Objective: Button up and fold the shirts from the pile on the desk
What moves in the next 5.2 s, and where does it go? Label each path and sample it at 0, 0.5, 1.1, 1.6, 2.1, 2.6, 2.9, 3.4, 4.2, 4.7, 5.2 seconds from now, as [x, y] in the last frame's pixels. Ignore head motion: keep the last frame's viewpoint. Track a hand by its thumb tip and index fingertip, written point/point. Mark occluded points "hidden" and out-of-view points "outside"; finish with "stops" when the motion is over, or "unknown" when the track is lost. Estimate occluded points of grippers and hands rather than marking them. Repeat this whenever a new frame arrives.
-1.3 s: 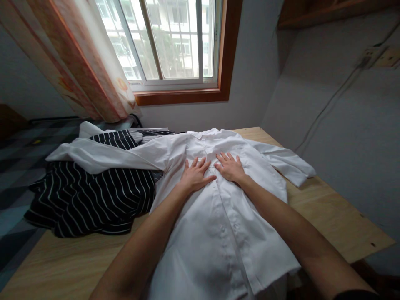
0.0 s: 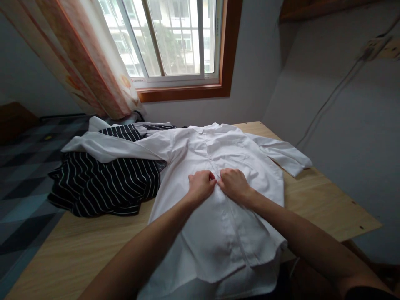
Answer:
white button-up shirt: [217, 185] [218, 182] [218, 183] [218, 183] [218, 183] [217, 183] [217, 183] [218, 181] [216, 172] stops
left hand: [214, 180]/[214, 183] [215, 176]/[214, 181] [214, 176]/[214, 182] [216, 178]/[216, 181] [216, 173]/[215, 178] [214, 178]/[213, 177] [214, 177]/[212, 177] [213, 176]/[213, 174] [211, 167]/[207, 156] [205, 167]/[205, 164] [220, 199]/[219, 195]
right hand: [221, 178]/[221, 179] [219, 174]/[217, 178] [221, 177]/[217, 178] [219, 180]/[215, 178] [218, 179]/[214, 179] [217, 179]/[214, 178] [216, 177]/[216, 180] [223, 172]/[223, 174] [221, 160]/[224, 150] [222, 191]/[220, 185] [227, 194]/[226, 193]

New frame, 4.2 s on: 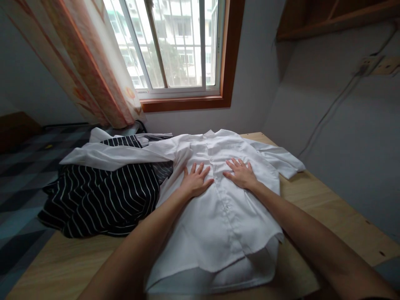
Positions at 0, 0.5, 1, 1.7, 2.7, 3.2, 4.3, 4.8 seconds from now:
left hand: [213, 179]/[210, 167] [208, 181]/[208, 177] [224, 217]/[223, 212] [222, 210]/[221, 213] [224, 206]/[224, 210] [226, 206]/[225, 209] [224, 205]/[222, 199] [225, 205]/[224, 195]
right hand: [224, 172]/[226, 161] [226, 208]/[224, 200] [232, 211]/[231, 210] [237, 196]/[238, 198] [234, 208]/[234, 210] [232, 209]/[228, 210] [227, 208]/[225, 211] [226, 201]/[228, 204]

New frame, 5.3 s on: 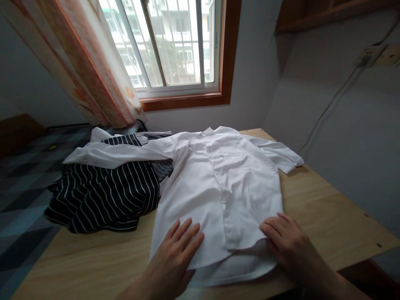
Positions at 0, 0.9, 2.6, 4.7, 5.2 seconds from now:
white button-up shirt: [217, 178] [213, 184] [219, 185] [223, 189] [213, 191]
left hand: [194, 263]/[207, 238] [146, 249]/[161, 237] [106, 161]/[106, 156] [198, 197]/[201, 179] [196, 208]/[199, 185]
right hand: [272, 236]/[258, 231] [281, 236]/[268, 231] [151, 168]/[148, 152] unknown

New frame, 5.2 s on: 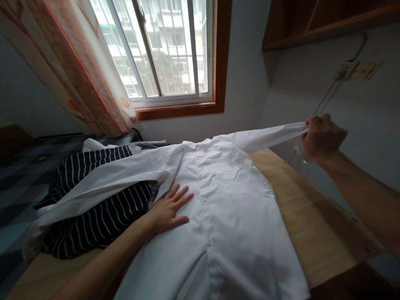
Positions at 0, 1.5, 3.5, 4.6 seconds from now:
white button-up shirt: [206, 202] [209, 199] [218, 205] [218, 197]
left hand: [190, 220]/[193, 195] [265, 179]/[263, 170] [170, 131]/[178, 135] [151, 129]/[158, 132]
right hand: [307, 127]/[303, 126] [262, 162]/[263, 153] [210, 181]/[206, 176] [221, 222]/[205, 213]

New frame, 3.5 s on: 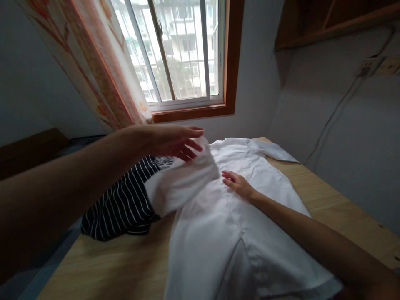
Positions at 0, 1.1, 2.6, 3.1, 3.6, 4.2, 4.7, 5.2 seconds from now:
white button-up shirt: [233, 200] [232, 192] hidden [218, 196] [223, 192] [222, 194] [224, 196] [225, 197]
left hand: [191, 130]/[195, 134] [170, 129]/[175, 131] unknown
right hand: [224, 178]/[219, 173] [237, 214]/[221, 205] unknown

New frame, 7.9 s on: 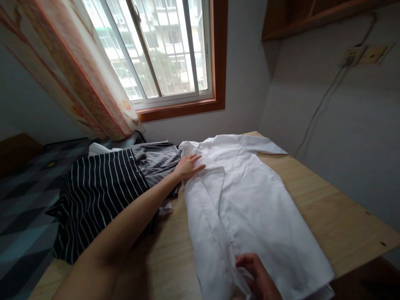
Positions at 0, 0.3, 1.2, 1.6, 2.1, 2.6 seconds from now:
white button-up shirt: [241, 202] [241, 203] [219, 201] [218, 200] [219, 197] hidden
left hand: [206, 166]/[202, 157] [222, 165]/[213, 162] [149, 162]/[150, 155] [197, 229]/[200, 203] [216, 205]/[217, 185] unknown

